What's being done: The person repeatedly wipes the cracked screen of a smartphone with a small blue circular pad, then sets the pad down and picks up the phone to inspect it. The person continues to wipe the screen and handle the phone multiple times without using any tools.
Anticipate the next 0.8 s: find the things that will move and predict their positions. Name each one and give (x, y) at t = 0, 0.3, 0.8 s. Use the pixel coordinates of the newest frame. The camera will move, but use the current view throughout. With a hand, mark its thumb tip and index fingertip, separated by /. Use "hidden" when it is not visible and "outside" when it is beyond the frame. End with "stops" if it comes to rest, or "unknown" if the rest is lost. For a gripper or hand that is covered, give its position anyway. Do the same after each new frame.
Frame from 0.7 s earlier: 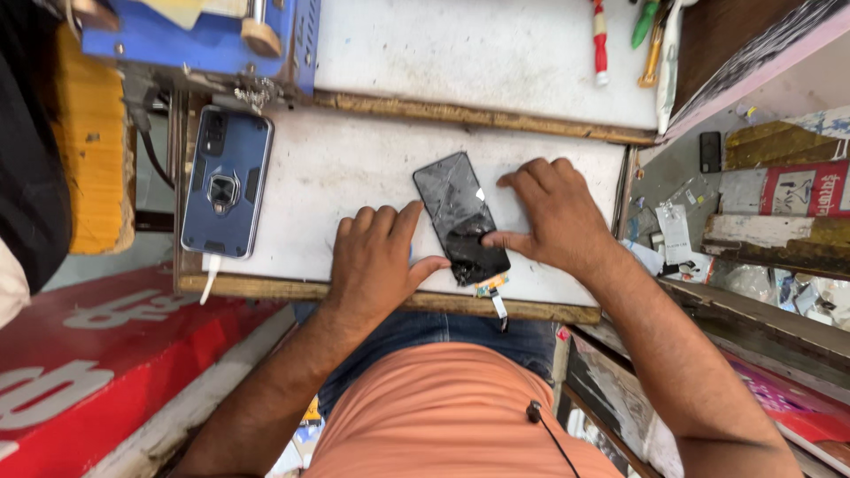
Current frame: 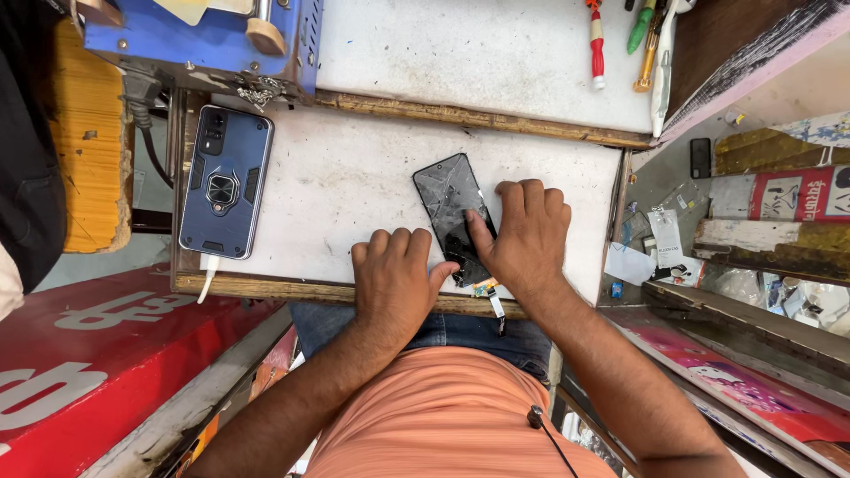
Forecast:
left hand: (456, 272)/(423, 246) (453, 272)/(425, 242) (454, 271)/(432, 262)
right hand: (470, 215)/(500, 191) (469, 217)/(503, 204) (467, 218)/(502, 209)

